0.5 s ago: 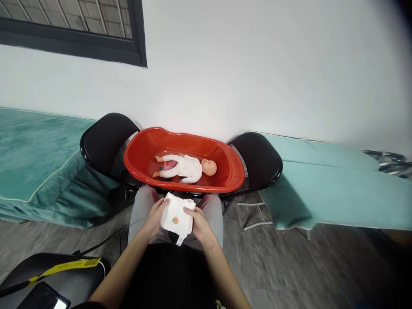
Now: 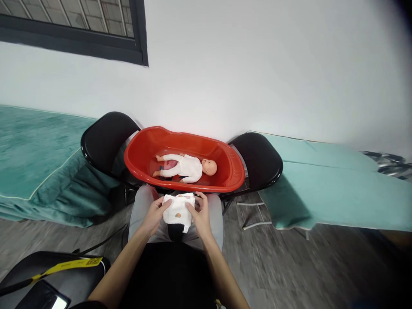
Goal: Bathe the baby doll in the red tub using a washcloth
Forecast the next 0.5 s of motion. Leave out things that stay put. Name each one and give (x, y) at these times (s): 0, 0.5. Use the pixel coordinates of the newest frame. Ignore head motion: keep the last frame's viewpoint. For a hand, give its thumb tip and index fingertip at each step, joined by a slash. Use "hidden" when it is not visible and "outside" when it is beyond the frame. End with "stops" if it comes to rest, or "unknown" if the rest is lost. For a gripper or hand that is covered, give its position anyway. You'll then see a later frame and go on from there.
right hand: (185, 203)/(191, 194) (182, 207)/(183, 206)

